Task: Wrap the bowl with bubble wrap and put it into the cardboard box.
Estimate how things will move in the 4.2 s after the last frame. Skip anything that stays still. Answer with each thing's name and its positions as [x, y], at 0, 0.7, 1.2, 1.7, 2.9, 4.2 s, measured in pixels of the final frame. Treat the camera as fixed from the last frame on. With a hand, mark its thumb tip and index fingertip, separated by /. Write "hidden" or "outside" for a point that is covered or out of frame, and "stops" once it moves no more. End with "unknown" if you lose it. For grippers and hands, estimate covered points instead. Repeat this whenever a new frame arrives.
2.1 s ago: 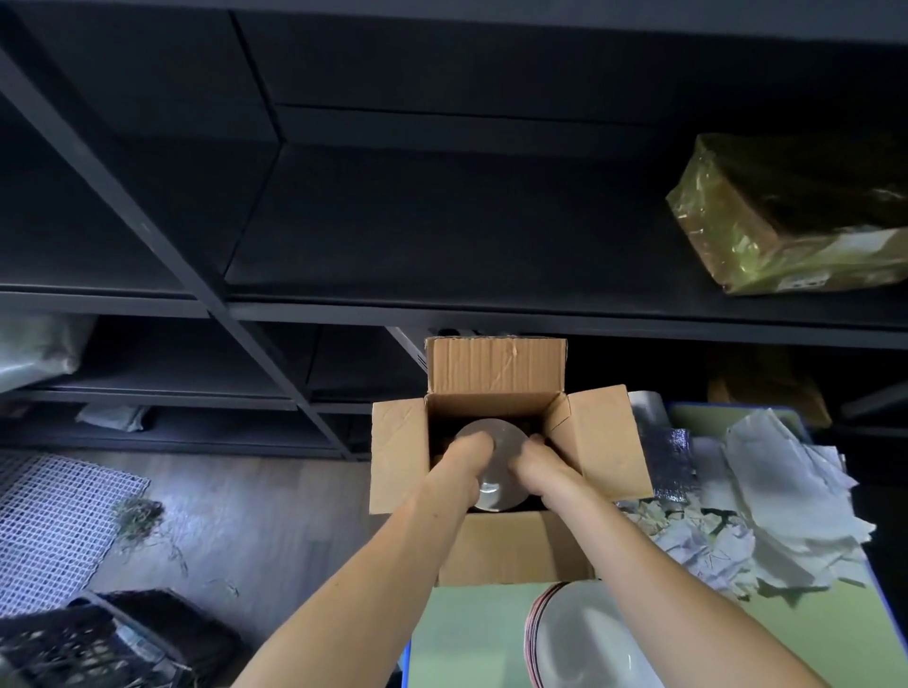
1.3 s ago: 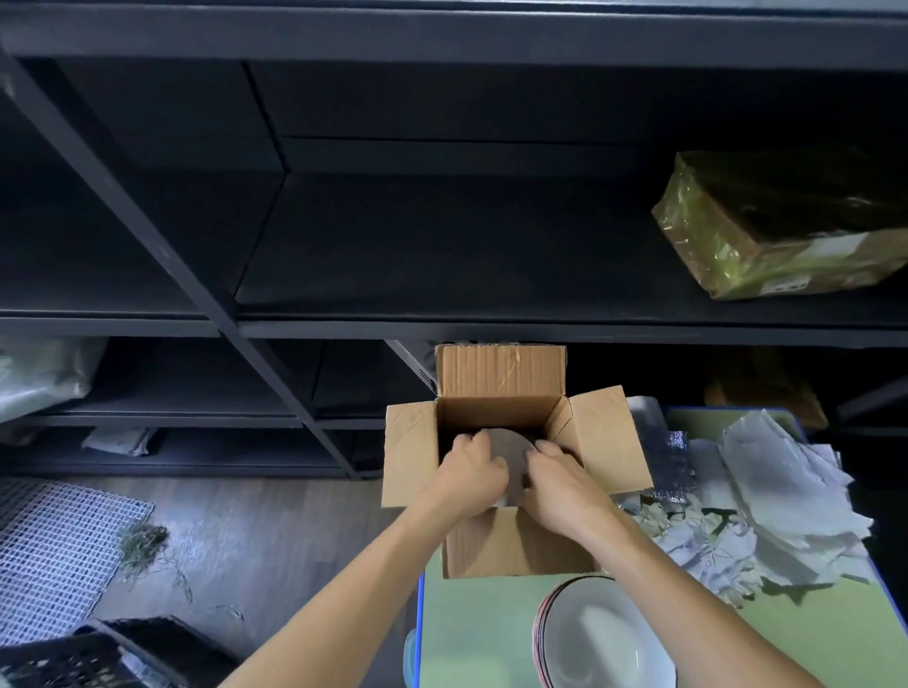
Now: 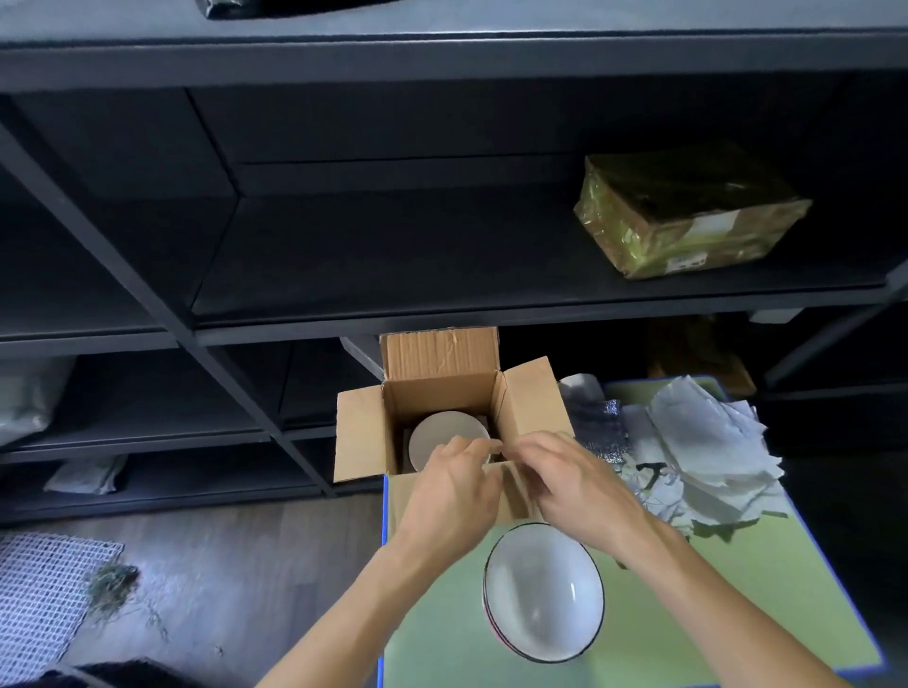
white bowl with dark rim: [545, 592] [545, 592] [545, 592] [545, 592] [545, 592] [565, 604]
bubble wrap sheet: [705, 433] [705, 433] [705, 433] [705, 425] [587, 473] [574, 456]
left hand: [492, 459]/[503, 439] [675, 488]/[670, 453] [689, 472]/[681, 449] [693, 461]/[694, 429] [523, 543]/[522, 518] [524, 543]/[530, 527]
right hand: [533, 470]/[506, 453] [732, 504]/[700, 474] [741, 487]/[721, 469] [771, 474]/[760, 469] [639, 471]/[637, 466] [626, 460]/[617, 459]

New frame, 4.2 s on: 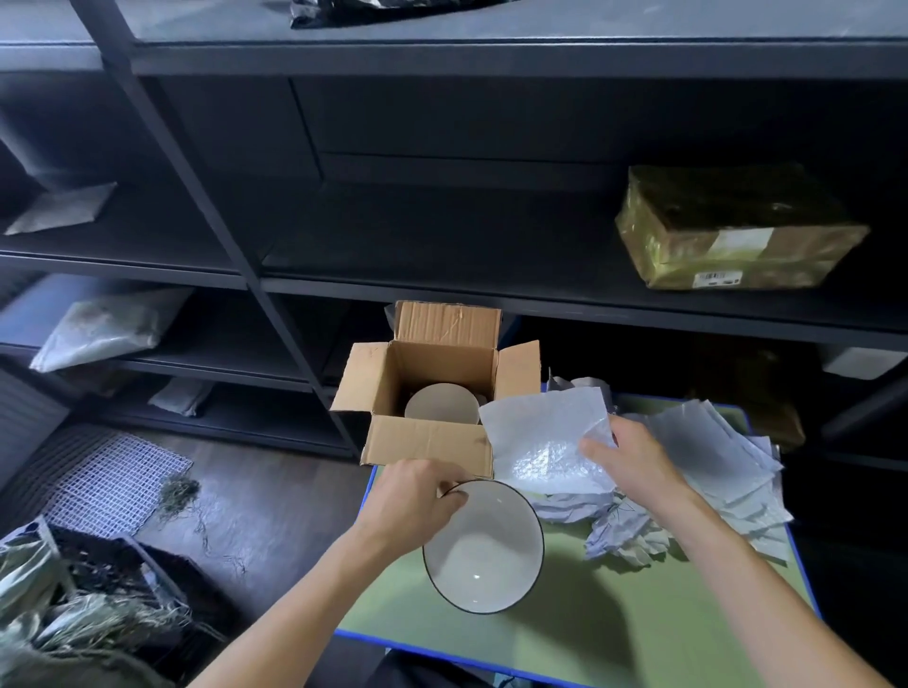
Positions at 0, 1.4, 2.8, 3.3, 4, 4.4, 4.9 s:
white bowl with dark rim: [484, 546] [504, 425] [445, 398] stops
bubble wrap sheet: [549, 441] [498, 491] hidden hidden hidden hidden hidden
left hand: [463, 488]/[475, 478] [459, 406]/[459, 402] [423, 367]/[417, 366] [431, 385]/[413, 375] [422, 391]/[416, 371] [418, 393]/[423, 361] [422, 380]/[420, 359]
right hand: [582, 442]/[574, 440] [531, 415]/[513, 412] [468, 396]/[494, 375] [468, 403]/[488, 373] [461, 419]/[480, 393] [461, 418]/[488, 387] [456, 412]/[487, 381]

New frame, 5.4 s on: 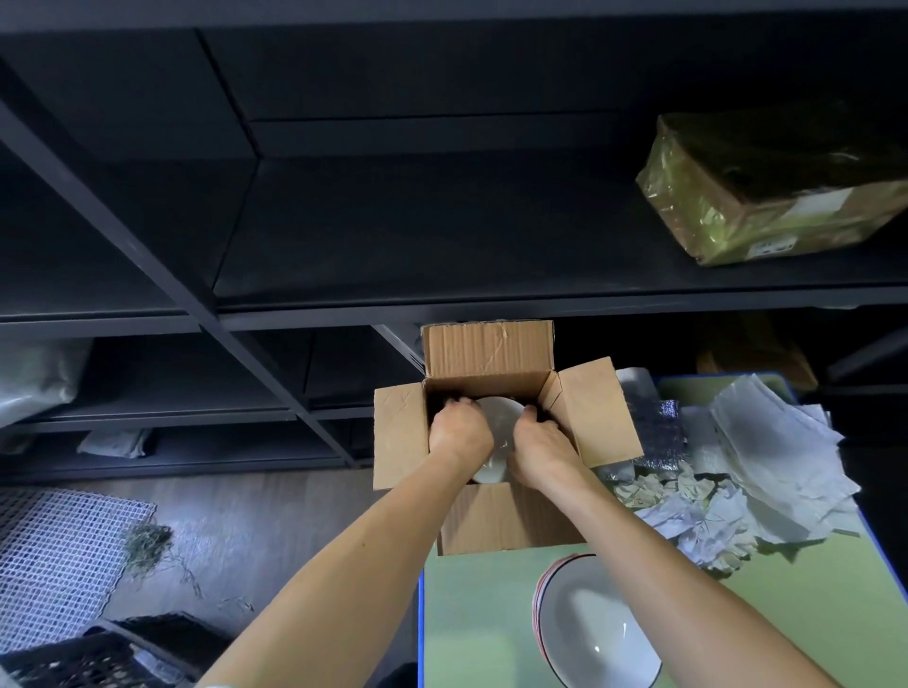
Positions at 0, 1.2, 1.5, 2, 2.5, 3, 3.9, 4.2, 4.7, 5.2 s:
open cardboard box: [495, 433] [495, 433] [495, 433] [495, 433] [495, 433] [495, 433] [509, 435] [511, 440] stops
left hand: [469, 419]/[465, 402] [452, 453]/[453, 440] [467, 457]/[465, 437] [510, 475]/[511, 454] [701, 544]/[705, 527] [677, 543]/[667, 522] [571, 500]/[587, 484] [583, 480]/[595, 459] [623, 481]/[620, 476] [772, 487]/[714, 494]
right hand: [514, 452]/[540, 404] [530, 449]/[529, 433] [541, 459]/[533, 450] [590, 466]/[566, 446] [761, 546]/[731, 517] [749, 551]/[717, 531] [771, 484]/[752, 468] [789, 491]/[772, 470] [811, 500]/[791, 489] [790, 530]/[795, 528]

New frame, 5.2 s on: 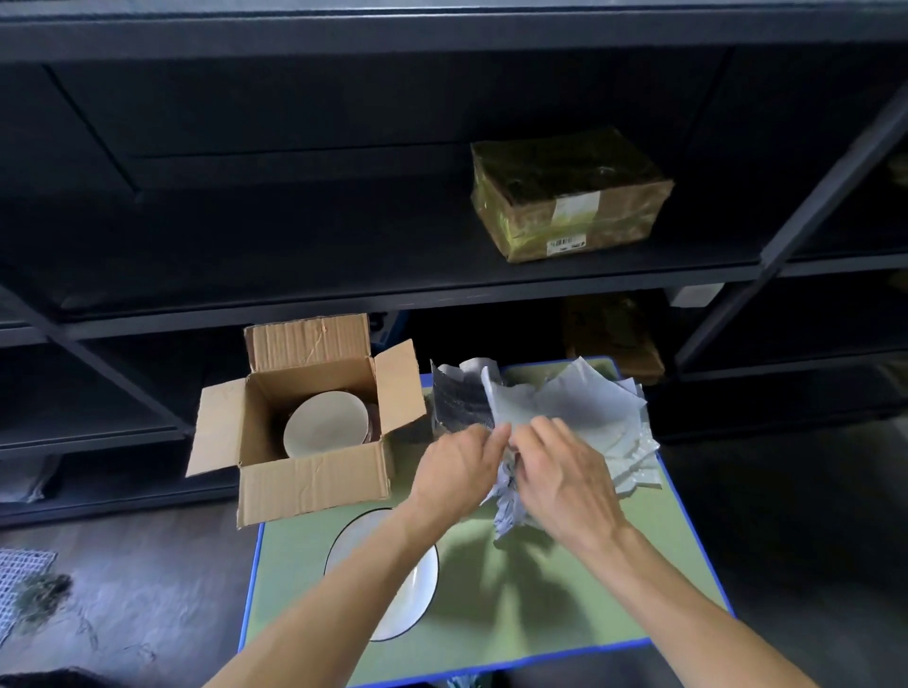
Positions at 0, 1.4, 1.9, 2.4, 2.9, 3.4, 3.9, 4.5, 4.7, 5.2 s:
white bowl with dark rim: [389, 577] [389, 577] [387, 574] [354, 578] [364, 449] [361, 430] [310, 393] [310, 392] [308, 402] [324, 415]
bubble wrap sheet: [536, 410] [448, 442] [443, 459] [433, 402] [391, 515] [362, 502] [331, 459] [319, 450] [315, 457] hidden
left hand: [503, 424]/[488, 445] [343, 521]/[343, 518] [335, 536]/[333, 536] [305, 524]/[311, 522] [296, 436]/[304, 448] [301, 414]/[297, 423] [257, 397]/[275, 393] [250, 398]/[258, 389] [240, 400]/[249, 395] [273, 403]/[282, 388]
right hand: [528, 463]/[524, 458] [483, 429]/[506, 438] [474, 438]/[479, 444] [464, 390]/[470, 392] [411, 433]/[398, 443] [381, 416]/[373, 400] [333, 376]/[338, 375] [344, 392]/[346, 388] [354, 403]/[351, 390] [355, 410]/[368, 397]

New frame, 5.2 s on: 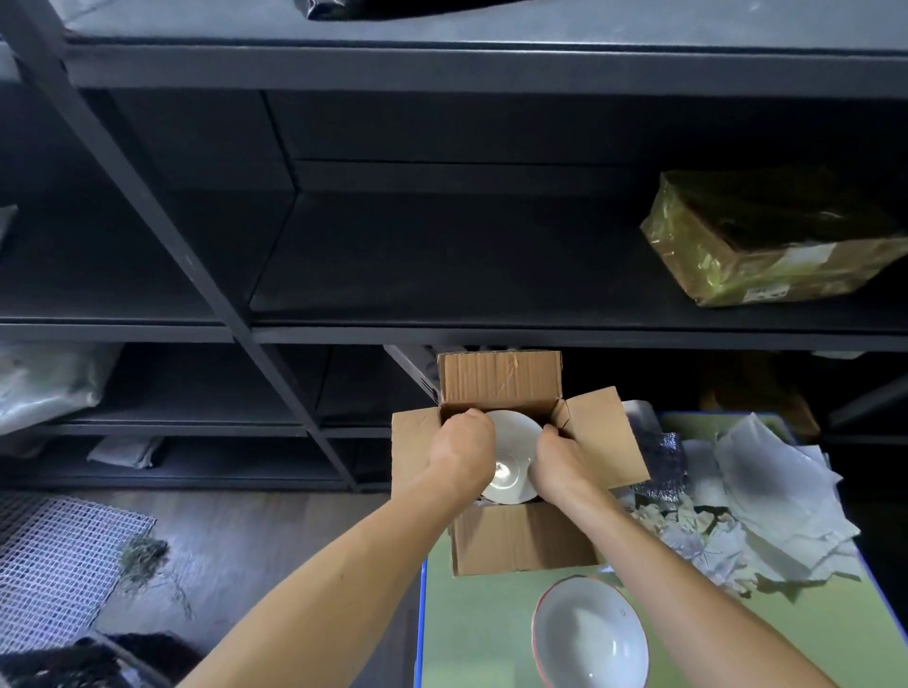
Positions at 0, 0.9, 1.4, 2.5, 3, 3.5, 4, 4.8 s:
left hand: [470, 440]/[472, 422] [476, 456]/[472, 406] [460, 455]/[463, 441] [488, 463]/[484, 438] [603, 537]/[596, 532] [750, 564]/[738, 537] [740, 469]/[722, 453] [743, 445]/[737, 435]
right hand: [546, 455]/[551, 439] [546, 468]/[555, 419] [551, 475]/[551, 434] [561, 477]/[553, 451] [636, 538]/[613, 510] [792, 589]/[769, 551] [818, 550]/[808, 527] [821, 522]/[812, 510]

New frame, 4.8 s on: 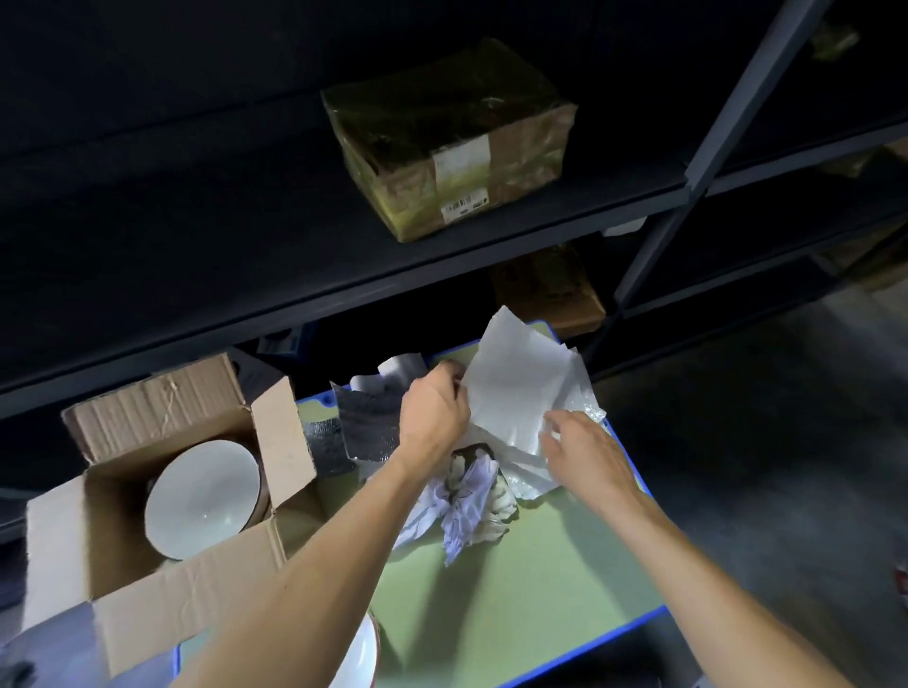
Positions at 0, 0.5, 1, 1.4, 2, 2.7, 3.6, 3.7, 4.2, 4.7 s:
white bowl with red rim: [357, 654] [357, 654] [357, 654] [357, 654] [315, 668] [206, 580] [181, 573] [190, 560] [159, 479] [197, 487]
bubble wrap sheet: [514, 380] [411, 428] [262, 539] [278, 526] [305, 528] [269, 638] [201, 668] [203, 657] [189, 546] [207, 553]
left hand: [457, 384]/[459, 372] [349, 475]/[347, 465] [180, 555]/[184, 567] [234, 653]/[222, 664] outside/[230, 677] [66, 645]/[88, 646] [44, 600]/[66, 613] [54, 586]/[71, 583] [56, 541]/[93, 521] [89, 519]/[100, 533]
right hand: [546, 431]/[548, 417] [440, 423]/[452, 410] [297, 512]/[296, 521] [313, 498]/[326, 521] [341, 498]/[359, 520] [271, 557]/[254, 576] [181, 542]/[177, 583] [197, 531]/[181, 561] [167, 472]/[191, 461] [226, 468]/[223, 467]

